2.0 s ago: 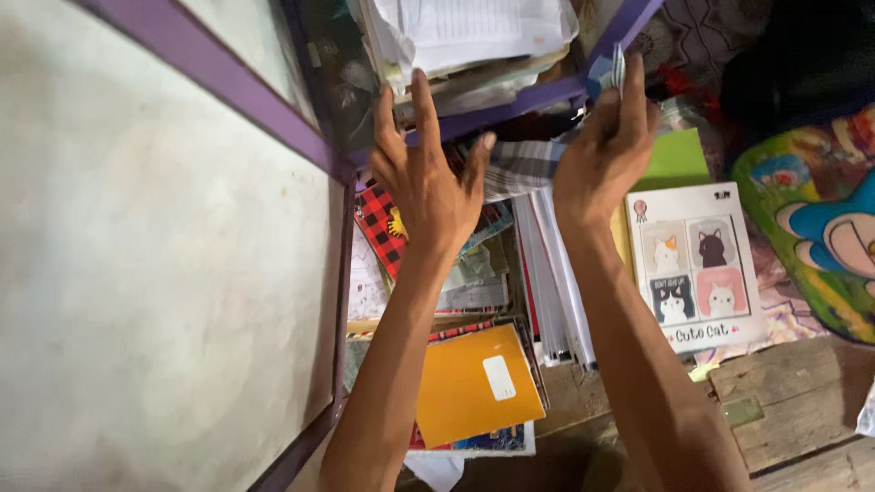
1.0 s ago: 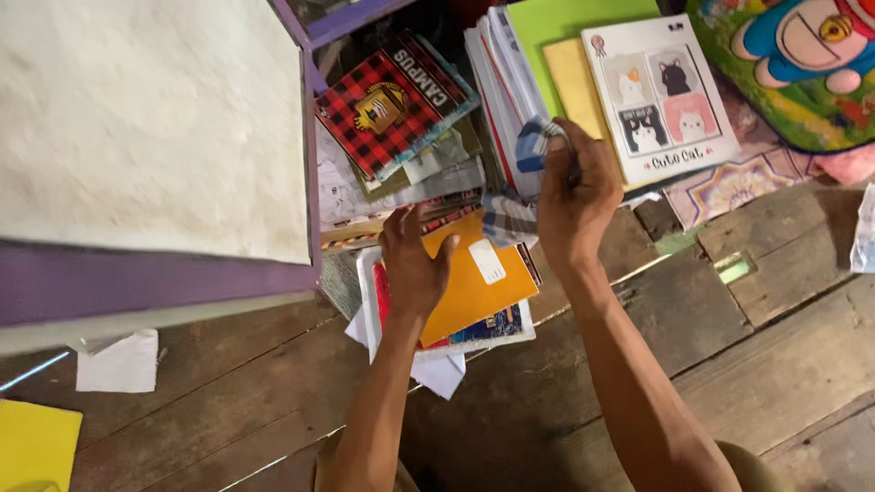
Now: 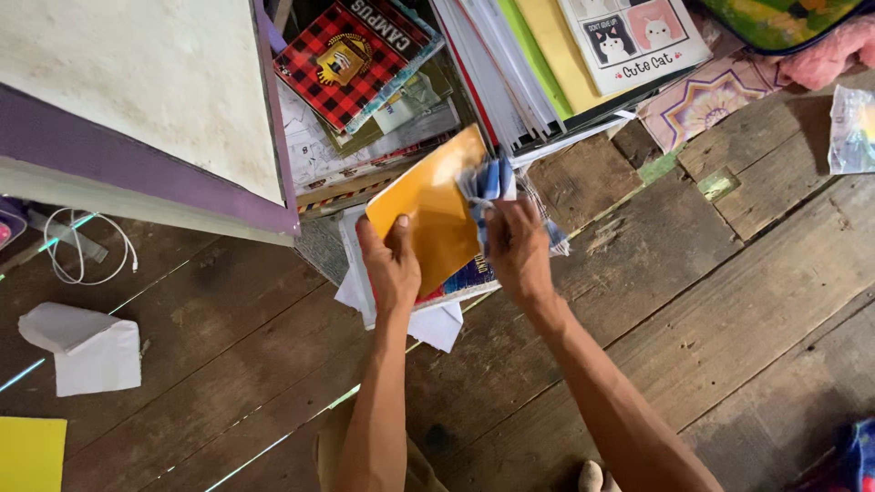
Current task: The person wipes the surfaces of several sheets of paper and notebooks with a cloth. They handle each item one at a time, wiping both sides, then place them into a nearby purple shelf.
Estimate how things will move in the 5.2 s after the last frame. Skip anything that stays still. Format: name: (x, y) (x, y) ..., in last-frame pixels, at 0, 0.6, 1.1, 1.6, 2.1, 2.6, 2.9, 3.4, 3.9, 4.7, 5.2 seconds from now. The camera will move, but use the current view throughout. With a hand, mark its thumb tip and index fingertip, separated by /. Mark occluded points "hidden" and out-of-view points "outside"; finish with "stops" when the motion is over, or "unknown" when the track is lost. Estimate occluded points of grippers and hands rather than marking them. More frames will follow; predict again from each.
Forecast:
orange notebook with white label: (433, 212) (438, 152) (442, 148) (465, 120) (484, 109) (495, 107) (496, 102) (483, 109) (532, 118) (474, 94) (477, 95)
blue plaid cloth: (499, 194) (547, 187) (438, 216) (450, 143) (482, 257) (484, 273) (493, 263) (532, 249) (545, 324) (508, 288) (452, 162)
left hand: (401, 221)/(390, 211) (371, 198)/(368, 175) (357, 195)/(354, 173) (357, 180)/(357, 147) (369, 163)/(367, 132) (382, 159)/(379, 118) (382, 166)/(382, 129) (371, 166)/(370, 124) (408, 165)/(410, 125) (359, 143)/(366, 114) (359, 143)/(360, 115)
right hand: (491, 218)/(489, 211) (452, 234)/(441, 202) (460, 230)/(445, 182) (483, 205)/(460, 131) (473, 186)/(452, 99) (446, 158)/(432, 62) (485, 153)/(475, 46) (514, 178)/(502, 88) (453, 183)/(422, 94) (478, 254)/(479, 147) (528, 200)/(461, 165)

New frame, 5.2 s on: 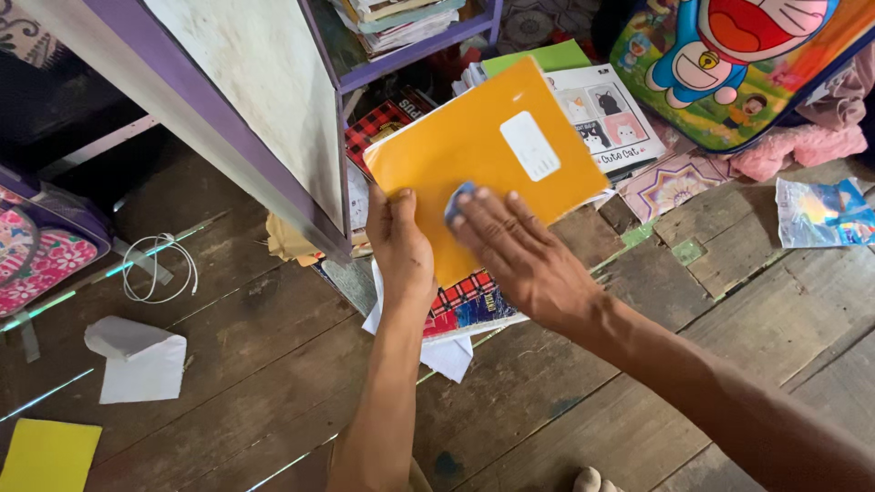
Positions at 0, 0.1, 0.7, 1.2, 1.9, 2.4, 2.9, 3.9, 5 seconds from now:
orange notebook with white label: (484, 168) (481, 168) (511, 199) (503, 190) (473, 196) (477, 190) (482, 146) (479, 150) (515, 180)
blue plaid cloth: (465, 208) (516, 281) (483, 304) (476, 290) (528, 276) (506, 288) (504, 260) (511, 281) (530, 303)
left hand: (401, 193)/(403, 176) (396, 193)/(400, 177) (415, 196)/(412, 181) (408, 196)/(413, 185) (384, 195)/(401, 185) (386, 194)/(405, 182) (455, 205)/(447, 184) (440, 193)/(442, 179) (452, 225)/(460, 195)
right hand: (520, 240)/(471, 207) (523, 235)/(478, 197) (493, 232)/(460, 182) (489, 235)/(454, 183) (553, 200)/(519, 153) (504, 268)/(480, 213) (563, 171)/(568, 139) (520, 215)/(506, 169) (481, 201)/(458, 151)

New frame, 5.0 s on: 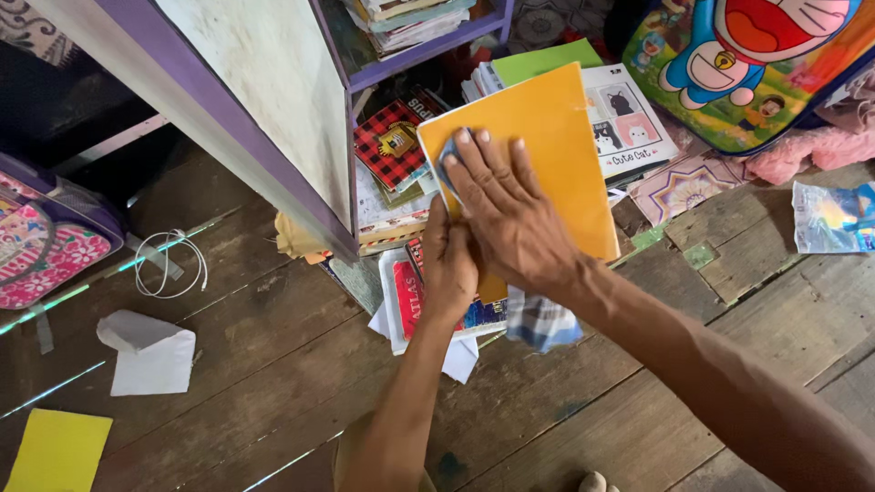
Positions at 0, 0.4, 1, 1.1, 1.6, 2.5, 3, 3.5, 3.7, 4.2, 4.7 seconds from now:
orange notebook with white label: (522, 178) (529, 183) (501, 165) (513, 180) (502, 186) (474, 185) (471, 185) (520, 192) (521, 184) (502, 168) (473, 154)
blue plaid cloth: (536, 303) (543, 302) (466, 227) (477, 201) (506, 281) (536, 248) (539, 255) (543, 303) (520, 282) (513, 277) (508, 255)
left hand: (457, 223)/(465, 192) (464, 228)/(470, 196) (437, 201)/(436, 182) (447, 205)/(449, 185) (440, 204)/(455, 191) (419, 200)/(434, 197) (411, 194)/(425, 204) (457, 207)/(469, 196) (455, 205)/(468, 196) (441, 199)/(455, 192) (414, 190)/(422, 201)
right hand: (487, 198)/(464, 148) (490, 190)/(470, 136) (471, 256)/(463, 192) (482, 219)/(474, 164) (502, 196)/(495, 145) (531, 174)/(524, 125) (532, 188)/(514, 137) (490, 173)/(482, 109) (479, 176)/(460, 117) (497, 185)/(479, 136) (516, 221)/(507, 172)

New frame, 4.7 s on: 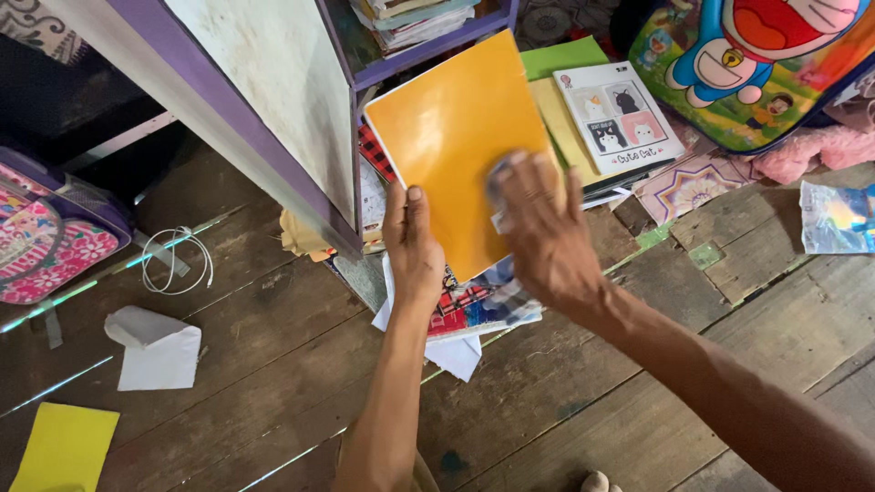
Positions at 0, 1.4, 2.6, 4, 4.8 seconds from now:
orange notebook with white label: (470, 153) (476, 191) (515, 170) (460, 147) (474, 159)
blue plaid cloth: (506, 253) (530, 206) (521, 317) (499, 207) (468, 211)
left hand: (412, 189)/(421, 200) (414, 211)/(422, 206) (434, 194)/(463, 176) (472, 198)/(462, 161) (439, 204)/(449, 187)
right hand: (513, 219)/(505, 171) (525, 173)/(532, 118) (476, 230)/(457, 179) (501, 229)/(491, 213) (499, 243)/(477, 211)

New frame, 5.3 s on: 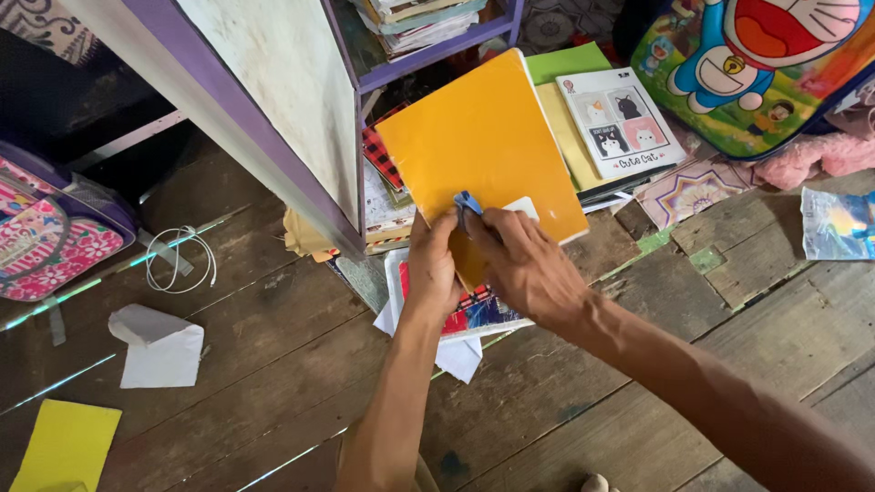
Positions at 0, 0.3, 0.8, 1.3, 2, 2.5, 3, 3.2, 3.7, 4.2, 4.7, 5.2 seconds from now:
orange notebook with white label: (481, 164) (477, 174) (504, 187) (452, 157) (460, 120) (483, 49) (457, 9) (452, 12) (438, 11) (426, 12) (406, 15) hidden
blue plaid cloth: (468, 209) (510, 265) (535, 292) (500, 263) (492, 269) (507, 183) (477, 129) (474, 124) (459, 98) (444, 80) (443, 68) (479, 87)
left hand: (449, 212)/(450, 189) (458, 219)/(455, 196) (466, 228)/(472, 206) (432, 207)/(433, 189) (437, 157)/(436, 145) (466, 130)/(447, 106) (442, 82)/(419, 56) (437, 83)/(417, 57) (418, 59)/(400, 42) (403, 33)/(374, 20) (396, 27)/(366, 14) (425, 109)/(406, 93)
right hand: (498, 249)/(476, 208) (519, 208)/(498, 171) (489, 200)/(460, 166) (512, 211)/(493, 185) (528, 191)/(515, 203) (526, 118)/(511, 117) (501, 62)/(490, 63) (494, 57)/(486, 57) (470, 35)/(463, 38) (452, 13)/(447, 20) (449, 19)/(443, 25) (483, 54)/(482, 47)

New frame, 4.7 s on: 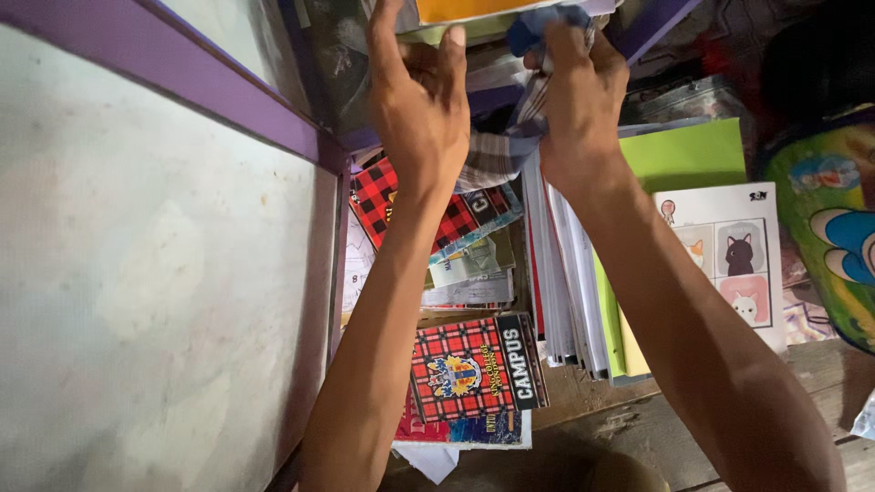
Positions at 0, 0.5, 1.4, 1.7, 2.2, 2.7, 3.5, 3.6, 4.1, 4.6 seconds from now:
blue plaid cloth: (520, 109) (565, 188) (540, 388) (545, 395) (551, 417) outside outside outside outside outside
red tartan Campus notebook with crest: (473, 368) (473, 368) (473, 346) (471, 346) (476, 345) outside outside outside outside outside
left hand: (455, 34)/outside (468, 193)/(444, 163) (468, 373)/(408, 351) (464, 382)/(403, 351) (449, 373)/(431, 357) outside/(444, 451) outside outside outside outside
right hand: (558, 25)/(544, 30) (594, 139)/(597, 126) (574, 389)/(565, 382) (528, 423)/(520, 415) (509, 444)/(507, 423) outside outside outside outside outside

